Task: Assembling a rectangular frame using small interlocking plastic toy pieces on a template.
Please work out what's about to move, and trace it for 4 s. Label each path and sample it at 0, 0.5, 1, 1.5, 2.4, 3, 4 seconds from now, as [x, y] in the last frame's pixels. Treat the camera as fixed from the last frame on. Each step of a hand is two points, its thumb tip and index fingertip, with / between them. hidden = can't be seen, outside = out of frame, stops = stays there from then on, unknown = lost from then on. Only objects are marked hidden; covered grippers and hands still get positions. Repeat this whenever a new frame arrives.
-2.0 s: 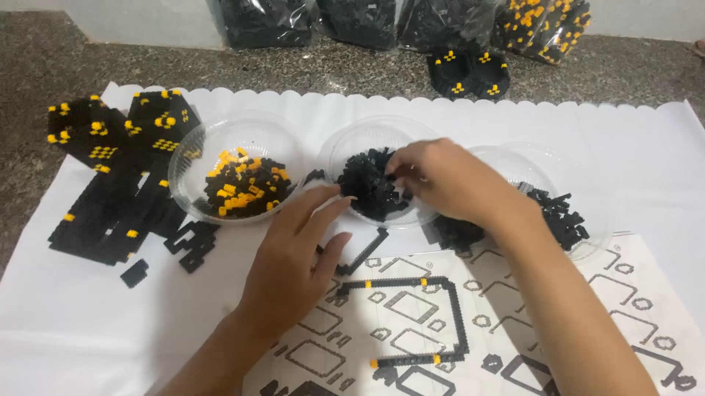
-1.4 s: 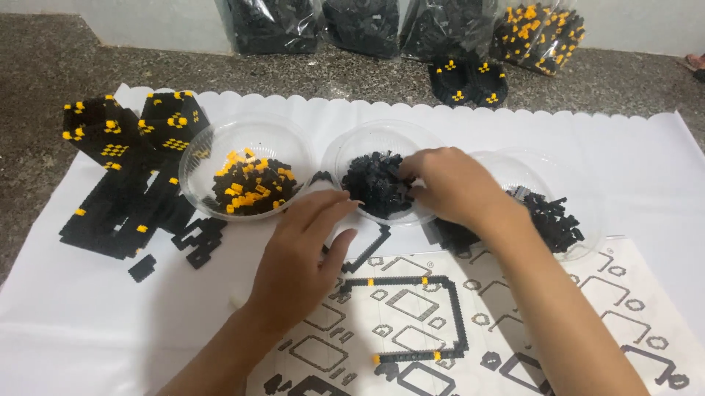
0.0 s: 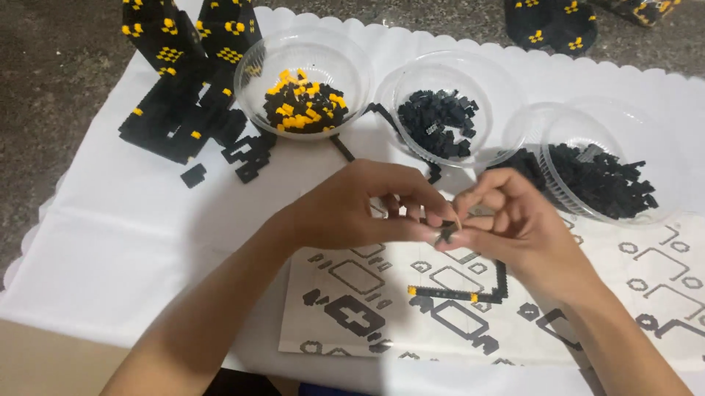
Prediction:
U-shaped black brick frame with yellow accents: [501, 275] [501, 275] [501, 275] [495, 217] [496, 218] [496, 217] [511, 214]
small black brick: [446, 232] [438, 244] [416, 265] [398, 283] [400, 283] [408, 284] [408, 283]
left hand: [430, 235]/[447, 218] [435, 256]/[447, 232] [416, 223]/[420, 217] [388, 296]/[389, 270] [391, 295]/[394, 275] [397, 279]/[394, 284] [399, 279]/[391, 285]
right hand: [457, 235]/[463, 203] [449, 244]/[463, 210] [426, 300]/[433, 297] [432, 293]/[432, 289] [427, 290]/[427, 287] [430, 290]/[428, 286] [428, 291]/[419, 283]

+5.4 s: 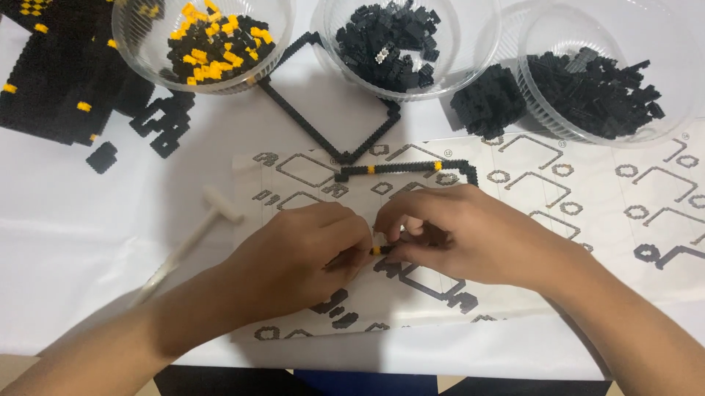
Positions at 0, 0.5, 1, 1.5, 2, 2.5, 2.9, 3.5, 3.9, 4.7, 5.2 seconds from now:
left hand: [357, 247]/[352, 257] [362, 248]/[355, 256] [368, 250]/[366, 257] [362, 255]/[370, 242] [363, 257]/[361, 259] stops
right hand: [395, 255]/[384, 237] [395, 255]/[376, 246] [391, 259]/[376, 253] [391, 258]/[389, 242] [389, 261]/[387, 246] [391, 261]/[388, 242] [390, 260]/[384, 242] [391, 261]/[387, 242] [392, 259]/[386, 239] stops

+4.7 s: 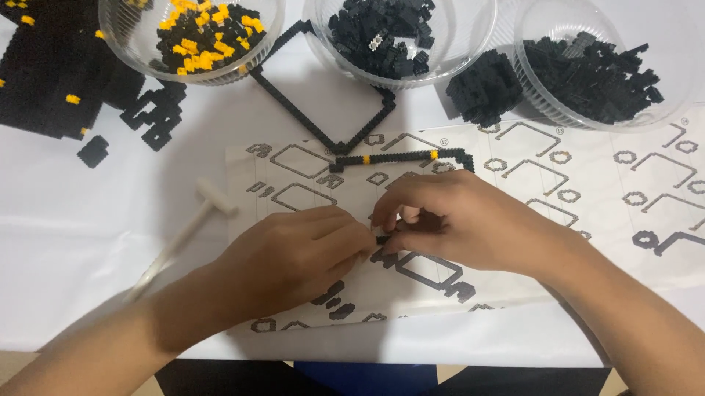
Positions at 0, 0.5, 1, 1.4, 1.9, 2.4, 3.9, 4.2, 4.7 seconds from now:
small white plastic mallet: [178, 240] [178, 240] [178, 240] [178, 240] [178, 240] [178, 240] [353, 275] [336, 284] [325, 222]
left hand: [360, 245]/[358, 254] [357, 243]/[355, 254] [359, 241]/[358, 255] [352, 240]/[355, 257] [348, 242]/[363, 253] [218, 237]/[209, 199] [315, 357]/[337, 291] [276, 319]/[318, 283] [301, 199]/[288, 218]
right hand: [390, 247]/[381, 228] [388, 251]/[377, 229] [388, 248]/[376, 230] [389, 249]/[377, 230] [391, 247]/[378, 227] [388, 253]/[380, 231] [389, 255]/[381, 240] [402, 243]/[380, 234] [389, 258]/[364, 207]

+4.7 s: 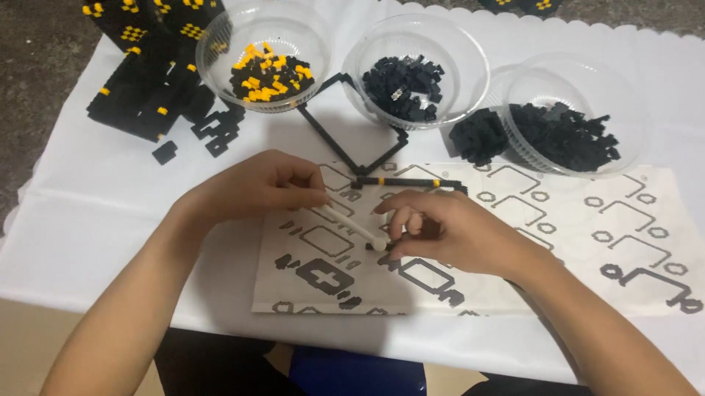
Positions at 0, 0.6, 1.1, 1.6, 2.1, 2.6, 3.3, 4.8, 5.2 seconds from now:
U-shaped black brick frame with yellow accents: [448, 184] [444, 183] [444, 184] [445, 183] [444, 183] [449, 181] [459, 241] [459, 241] [449, 174]
small white plastic mallet: [344, 219] [341, 215] [341, 217] [335, 218] [341, 214] [328, 196] [264, 178] stops
left hand: [327, 199]/[314, 214] [326, 193]/[317, 208] [323, 194]/[315, 210] [325, 201]/[314, 216] [321, 193]/[310, 208] [318, 159]/[304, 172] [393, 99]/[381, 106] [432, 90]/[428, 84] [373, 175]/[388, 167]
right hand: [392, 254]/[375, 212] [391, 255]/[372, 214] [390, 253]/[373, 218] [393, 251]/[373, 215] [392, 250]/[373, 214] [390, 255]/[375, 221] [404, 193]/[409, 192] [431, 168]/[429, 152] [386, 259]/[385, 242]

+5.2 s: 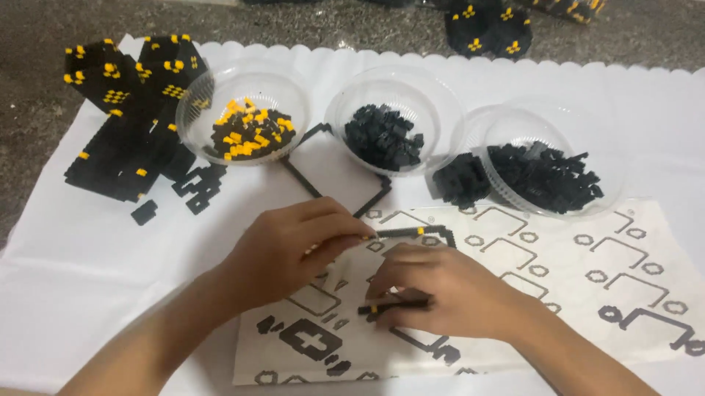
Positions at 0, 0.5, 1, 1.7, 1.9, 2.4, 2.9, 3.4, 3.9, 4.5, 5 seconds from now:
U-shaped black brick frame with yellow accents: [433, 230] [435, 214] [433, 215] [449, 229] stops
small black brick: [363, 310] [370, 285] [372, 293] stops
small black brick: hidden hidden [338, 281] [344, 270] [344, 268] [355, 302] [357, 298] [351, 260] [353, 260] [358, 278] [367, 281]
left hand: [354, 239]/[369, 231] [354, 280]/[361, 273] [342, 294]/[345, 290] [342, 277]/[342, 269] [342, 275]/[343, 270] [352, 305]/[366, 294] [358, 274]/[363, 269] [354, 263]/[362, 258] [351, 265]/[359, 250] [356, 273]/[362, 262] [355, 279]/[371, 274]
right hand: [374, 324]/[373, 304] [381, 292]/[384, 281] [383, 298]/[384, 288] stops

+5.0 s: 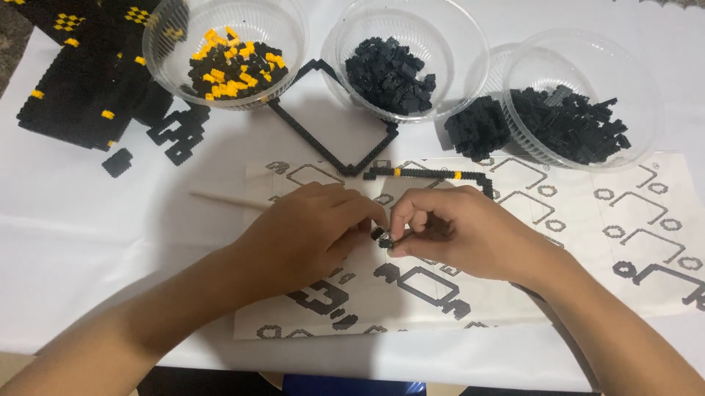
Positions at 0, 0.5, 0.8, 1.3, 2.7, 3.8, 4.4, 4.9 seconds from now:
left hand: [362, 232]/[380, 226] [361, 238]/[383, 230] [370, 255]/[382, 232] [364, 246]/[376, 239] [369, 249]/[377, 238] [369, 245]/[372, 240] [367, 245]/[378, 241] [372, 249]/[383, 234]

